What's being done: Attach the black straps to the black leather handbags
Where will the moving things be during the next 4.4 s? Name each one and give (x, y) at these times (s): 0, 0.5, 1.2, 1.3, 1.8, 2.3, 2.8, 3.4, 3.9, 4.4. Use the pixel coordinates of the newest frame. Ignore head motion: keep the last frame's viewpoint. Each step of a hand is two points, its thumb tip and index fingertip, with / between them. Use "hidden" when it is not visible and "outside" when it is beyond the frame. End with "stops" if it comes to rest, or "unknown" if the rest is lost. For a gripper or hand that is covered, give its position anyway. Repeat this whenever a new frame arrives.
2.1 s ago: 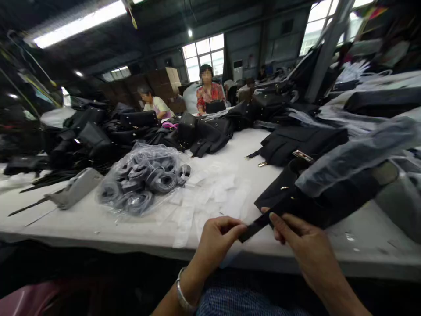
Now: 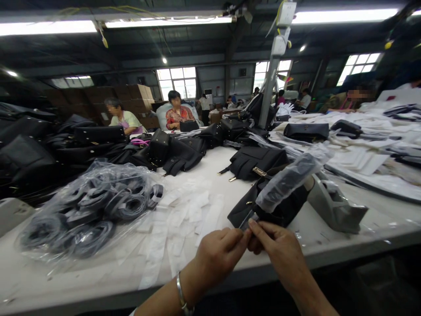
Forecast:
black strap in plastic sleeve: (286, 181) (285, 178) (278, 174) (276, 174) (275, 170) (277, 176) (277, 176) (281, 178) (285, 179) (294, 185)
left hand: (244, 244)/(249, 239) (240, 244)/(245, 255) (245, 235)/(245, 240) (246, 235)/(244, 238) (244, 228)/(241, 235) (247, 229)/(244, 232) (248, 229)/(245, 235) (246, 228)/(244, 234) (245, 229)/(247, 232) (246, 235)/(247, 235)
right hand: (247, 219)/(249, 242) (250, 220)/(251, 242) (246, 222)/(250, 247) (246, 222)/(249, 246) (327, 209)/(319, 215) (351, 191)/(343, 202) (363, 191)/(358, 194) (359, 217)/(355, 220) (307, 245)/(302, 245) (249, 227)/(248, 239)

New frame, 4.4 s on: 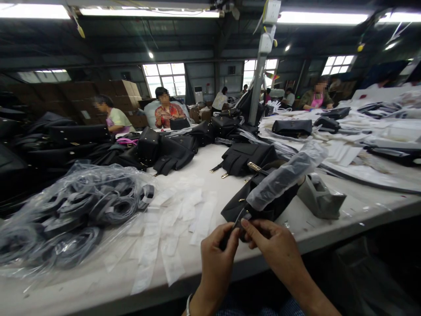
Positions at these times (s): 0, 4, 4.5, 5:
left hand: (239, 229)/(240, 228) (240, 161)/(235, 163) (244, 165)/(241, 156) (253, 122)/(253, 129)

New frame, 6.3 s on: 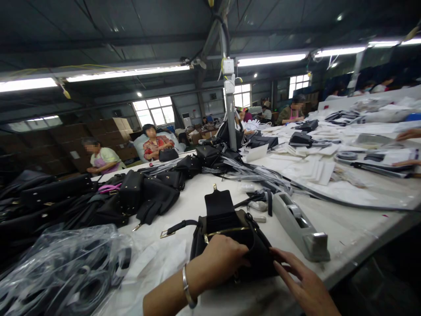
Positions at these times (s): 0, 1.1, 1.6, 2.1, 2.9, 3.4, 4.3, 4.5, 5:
black leather handbag: (232, 246) (236, 258) stops
black strap in plastic sleeve: hidden hidden (254, 171) (240, 163) (192, 235) (186, 263) (210, 266) (214, 273) (213, 281)
right hand: (275, 262)/(269, 249) (265, 178)/(268, 175) (267, 177)/(270, 175) (243, 163)/(239, 159) (254, 243)/(254, 249) (247, 263)/(238, 261) (254, 257)/(251, 258) (259, 262)/(253, 263) (258, 268)/(254, 270)

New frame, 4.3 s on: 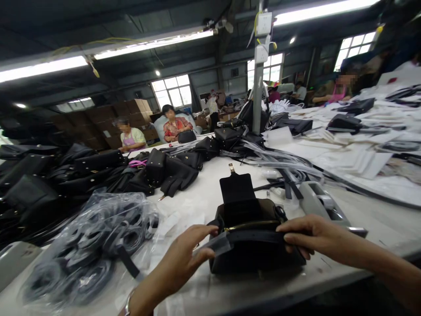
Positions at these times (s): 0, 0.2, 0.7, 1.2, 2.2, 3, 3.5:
black strap in plastic sleeve: (234, 239) (237, 246) (235, 252) (240, 234) (247, 240) (249, 237) (258, 229)
left hand: (213, 250)/(217, 230) (219, 261)/(221, 238) (222, 272)/(221, 265) (213, 231)/(229, 220) (226, 233)/(218, 244) (227, 230)/(218, 247) (255, 225)/(241, 245)
right hand: (281, 239)/(275, 239) (286, 244)/(277, 244) (285, 249)/(278, 250) (293, 241)/(266, 231) (297, 250)/(286, 236) (298, 229)/(302, 250) (284, 221)/(287, 244)

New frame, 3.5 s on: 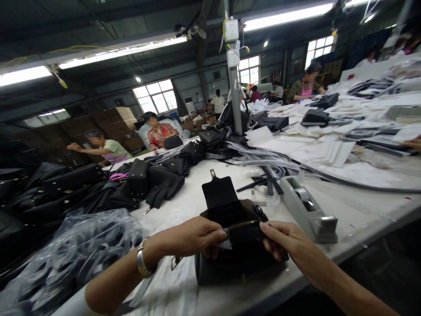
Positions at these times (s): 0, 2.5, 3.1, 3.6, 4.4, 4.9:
black leather handbag: (238, 250) (249, 242) (243, 260) stops
black strap in plastic sleeve: (234, 235) (248, 218) (259, 231) (261, 234) (261, 236) (261, 239)
left hand: (228, 232)/(218, 254) (251, 239)/(255, 232) (263, 241)/(264, 233) (254, 236)/(254, 227) (272, 230)/(253, 231) (271, 235)/(254, 233)
right hand: (257, 223)/(263, 245) (258, 239)/(256, 231) (270, 232)/(267, 235) (304, 244)/(296, 243) (267, 235)/(262, 239) (266, 237)/(263, 240)

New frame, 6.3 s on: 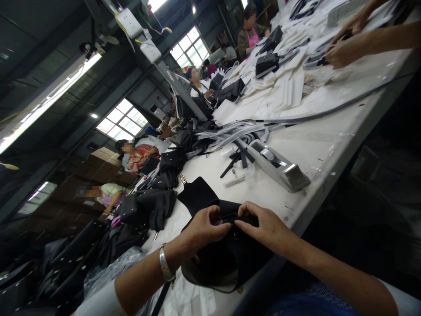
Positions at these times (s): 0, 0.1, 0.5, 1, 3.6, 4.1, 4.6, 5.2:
black leather handbag: (227, 250) (227, 250) (225, 252) (224, 252) outside stops
black strap in plastic sleeve: (234, 228) (233, 228) (232, 230) (233, 233) (163, 215) hidden (20, 271) (113, 270)
left hand: (234, 226)/(233, 219) (233, 227)/(232, 220) (229, 227)/(232, 217) (231, 226)/(232, 216) (125, 224)/(130, 223) unknown
right hand: (238, 222)/(241, 219) (238, 221)/(241, 218) (237, 223)/(240, 220) (237, 223)/(240, 223) (177, 228)/(189, 231) unknown

